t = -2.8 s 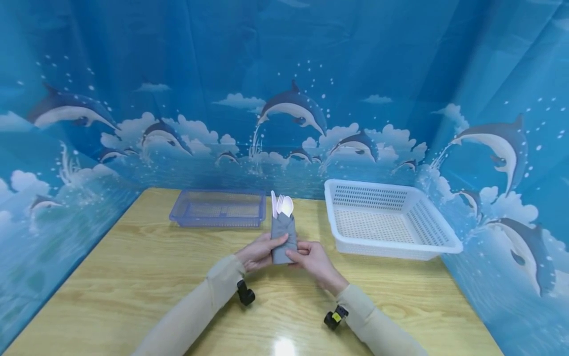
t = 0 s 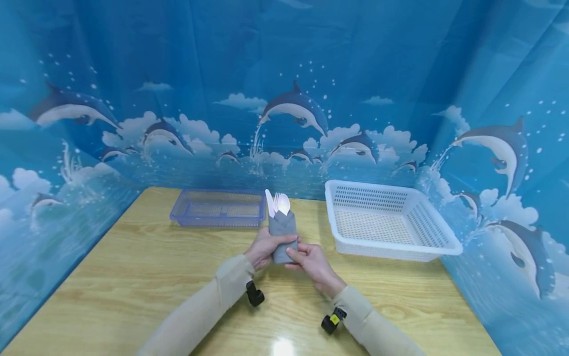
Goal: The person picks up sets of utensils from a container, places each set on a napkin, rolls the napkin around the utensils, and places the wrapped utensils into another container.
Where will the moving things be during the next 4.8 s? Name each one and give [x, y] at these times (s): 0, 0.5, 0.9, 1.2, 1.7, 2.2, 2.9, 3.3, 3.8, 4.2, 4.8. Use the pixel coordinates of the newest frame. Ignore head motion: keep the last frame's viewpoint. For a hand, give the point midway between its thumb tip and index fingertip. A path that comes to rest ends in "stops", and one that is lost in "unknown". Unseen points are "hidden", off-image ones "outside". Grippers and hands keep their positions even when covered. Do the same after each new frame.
gray napkin-wrapped utensil set: [283, 228] [288, 227] [292, 223] [294, 221] [296, 213] [303, 205] [319, 199] [337, 194] [356, 194] [354, 209] [347, 220]
left hand: [293, 233] [282, 221] [285, 227] [289, 234] [293, 227] [301, 219] [314, 211] [317, 213] [314, 222] [303, 227] [300, 229]
right hand: [284, 251] [291, 249] [294, 246] [296, 243] [301, 233] [308, 226] [323, 217] [340, 212] [361, 212] [357, 222] [358, 232]

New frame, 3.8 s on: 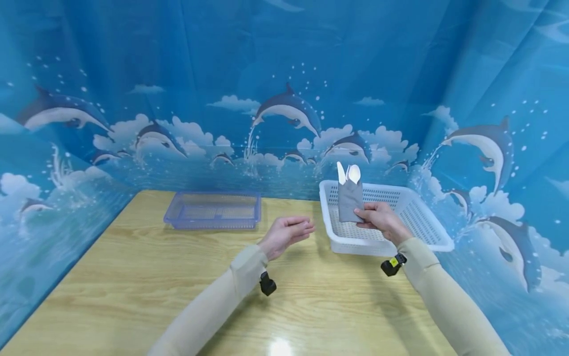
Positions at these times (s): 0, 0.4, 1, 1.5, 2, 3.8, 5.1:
gray napkin-wrapped utensil set: [350, 194] [348, 209] [341, 219] [340, 224] hidden [340, 225] [338, 224]
left hand: [309, 222] [298, 228] [295, 229] [292, 231] [292, 234] [279, 235] [279, 240]
right hand: [355, 211] [351, 221] [353, 231] [348, 239] unknown

